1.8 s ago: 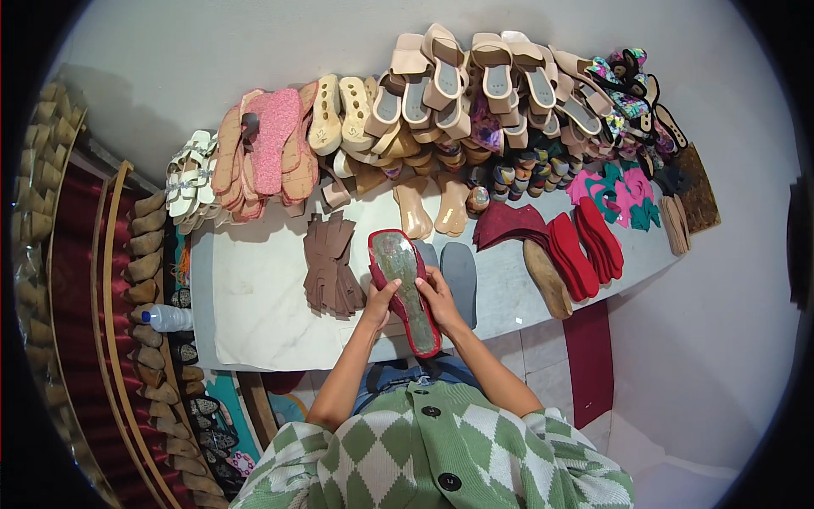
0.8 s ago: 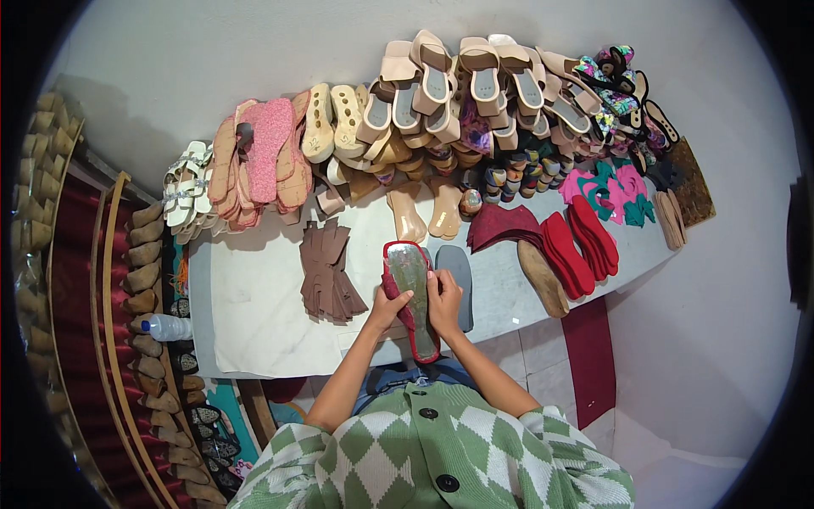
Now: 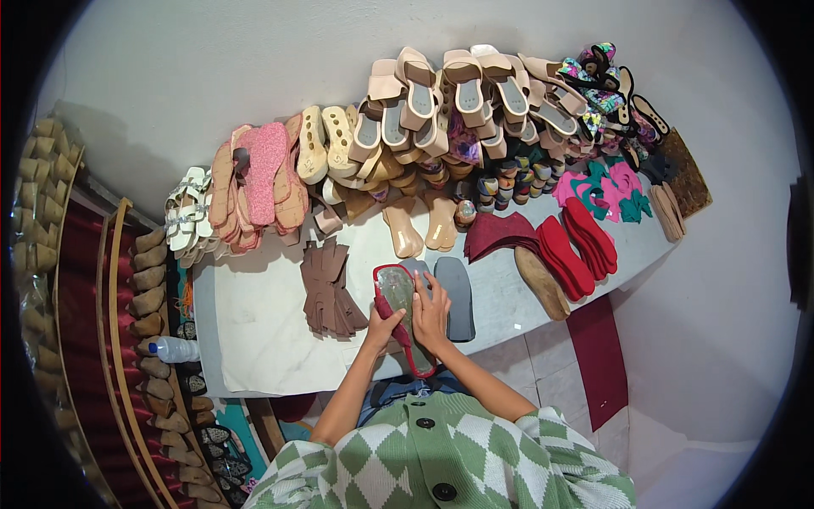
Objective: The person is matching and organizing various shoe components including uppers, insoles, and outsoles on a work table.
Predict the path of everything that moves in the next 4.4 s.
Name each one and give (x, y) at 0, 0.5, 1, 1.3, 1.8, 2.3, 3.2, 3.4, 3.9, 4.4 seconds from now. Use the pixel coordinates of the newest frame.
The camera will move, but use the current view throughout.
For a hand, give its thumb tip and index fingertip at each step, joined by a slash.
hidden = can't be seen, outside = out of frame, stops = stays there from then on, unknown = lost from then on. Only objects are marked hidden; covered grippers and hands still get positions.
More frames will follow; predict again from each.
grey outsole: (455, 296) (455, 296) (455, 296) (453, 287) (454, 289) (422, 295) (415, 302) (414, 304) stops
right hand: (417, 298)/(416, 275) (424, 291)/(418, 267) (412, 301)/(412, 277) (448, 291)/(466, 272) (451, 310)/(468, 286) (422, 322)/(429, 290) (417, 332)/(422, 301) (416, 334)/(421, 302) (420, 316)/(421, 295) (415, 276)/(421, 276)

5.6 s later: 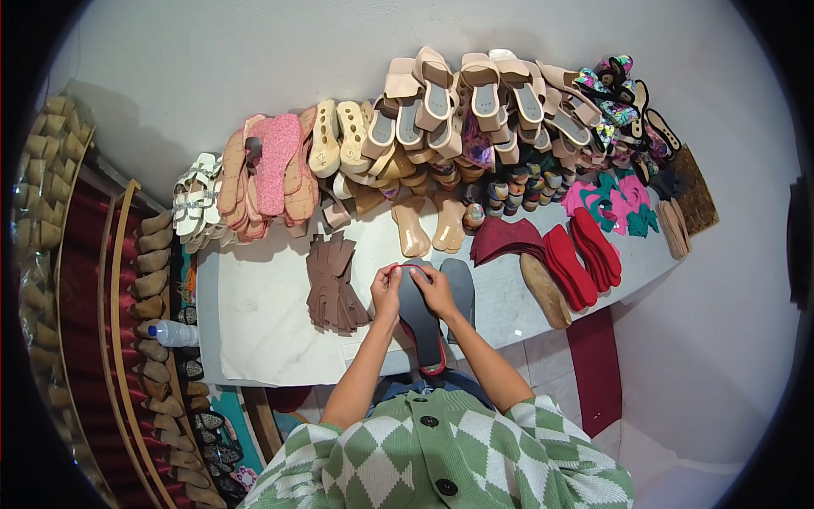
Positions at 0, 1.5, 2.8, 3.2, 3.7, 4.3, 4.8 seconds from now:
maroon sandal on a wooden last: (418, 322) (426, 324) (506, 288) stops
grey outsole: (418, 312) (427, 310) (504, 274) (501, 277) (505, 276) stops
left hand: (398, 270)/(398, 268) (418, 280)/(407, 282) (495, 247)/(486, 251) (491, 251)/(476, 255) (502, 266)/(486, 264) (501, 268)/(483, 264) (507, 269)/(489, 260)
right hand: (411, 272)/(413, 275) (446, 288)/(444, 298) (522, 268)/(518, 277) (518, 267)/(514, 280) (521, 276)/(521, 285) (519, 275)/(518, 282) (523, 261)/(519, 270)

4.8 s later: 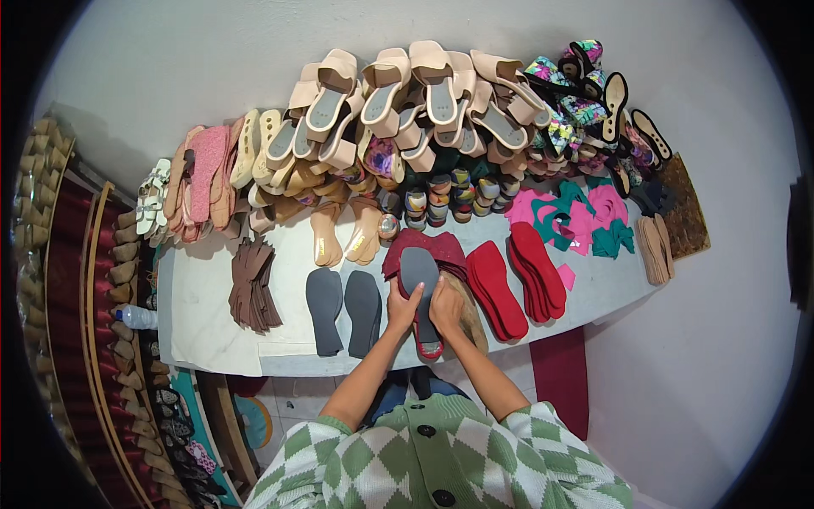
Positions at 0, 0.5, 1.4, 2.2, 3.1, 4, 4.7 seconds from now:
left hand: (421, 286)/(405, 275) (416, 286)/(405, 277) (396, 251)/(399, 250) (404, 256)/(400, 248) (397, 260)/(392, 249) (417, 301)/(410, 267) (420, 305)/(401, 264)
right hand: (439, 279)/(439, 288) (421, 258)/(420, 260) (415, 261)/(415, 261) (424, 303)/(426, 291) (418, 309)/(417, 286) (436, 323)/(431, 281) (432, 269)/(422, 251)

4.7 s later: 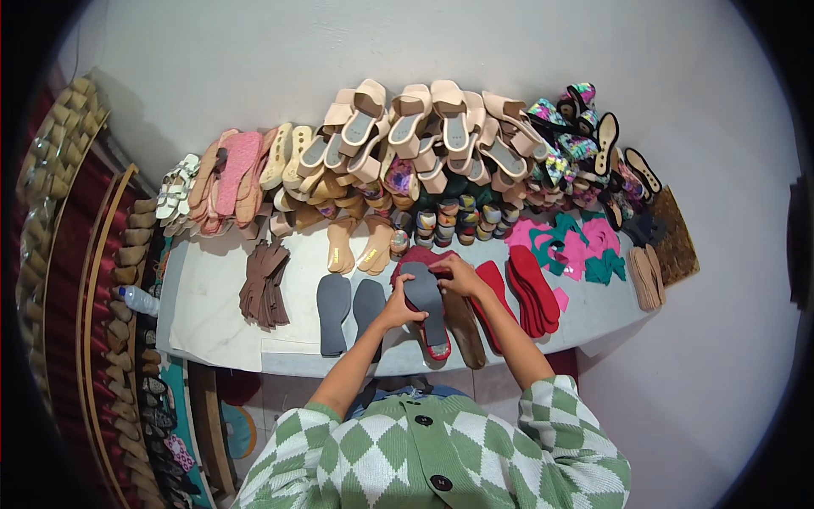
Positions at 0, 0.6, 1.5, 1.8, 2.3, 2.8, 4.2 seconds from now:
metallic block heel with dark tip: (399, 239) (401, 243) (461, 338) (466, 341) (463, 340) (446, 346) (452, 345)
right hand: (439, 286)/(431, 268) (405, 262)/(395, 239) (456, 347)/(455, 335) (478, 335)/(451, 337) (451, 353)/(456, 330) (448, 354)/(444, 329) (455, 349)/(466, 349)

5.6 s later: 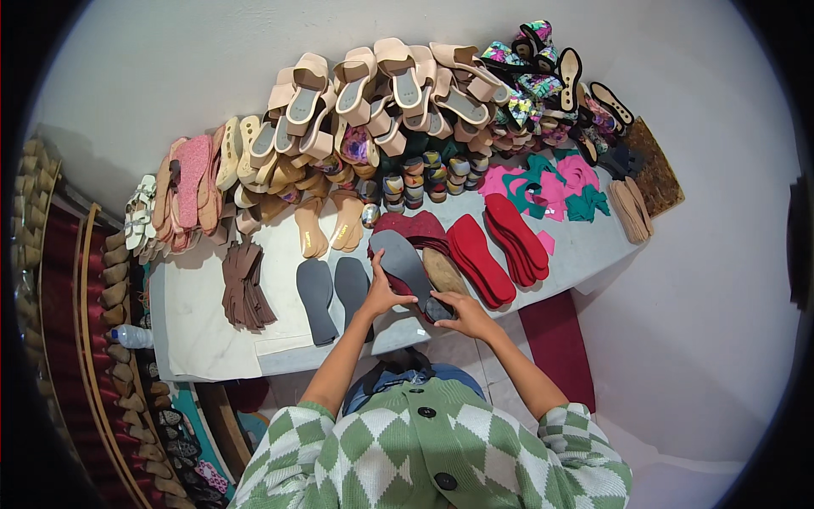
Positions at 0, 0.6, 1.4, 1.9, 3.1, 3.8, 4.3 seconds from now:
right hand: (438, 328)/(433, 293) (437, 327)/(435, 294) (436, 330)/(432, 296) (437, 306)/(435, 289) (438, 317)/(443, 308) (438, 319)/(441, 310) (435, 330)/(442, 309)

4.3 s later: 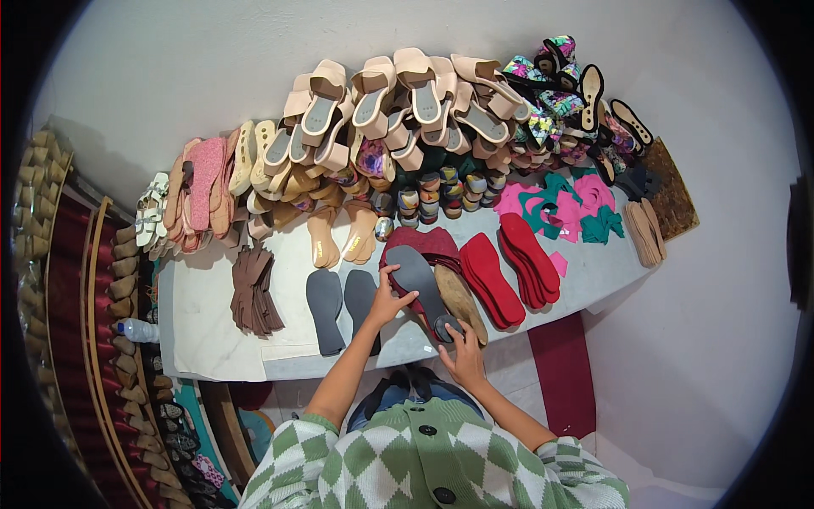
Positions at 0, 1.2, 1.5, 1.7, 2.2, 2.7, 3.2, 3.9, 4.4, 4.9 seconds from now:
maroon sandal on a wooden last: (416, 299) (415, 305) (415, 332) (415, 328) (413, 324) (415, 312) stops
grey outsole: (418, 282) (419, 290) (413, 310) hidden hidden hidden hidden hidden hidden hidden
left hand: (417, 295)/(398, 268) (409, 295)/(398, 273) (388, 316)/(395, 291) (392, 320)/(401, 290) (379, 311)/(396, 284) (392, 301)/(398, 278) (397, 297)/(399, 278) (392, 302)/(377, 287) (418, 327)/(418, 324) (438, 327)/(417, 317)
right hand: (442, 349)/(450, 328) (439, 346)/(457, 322) (443, 360)/(458, 331) (447, 357)/(456, 337) (447, 350)/(437, 342) (457, 328)/(433, 341) (460, 331)/(443, 347) (445, 357)/(457, 336) stops

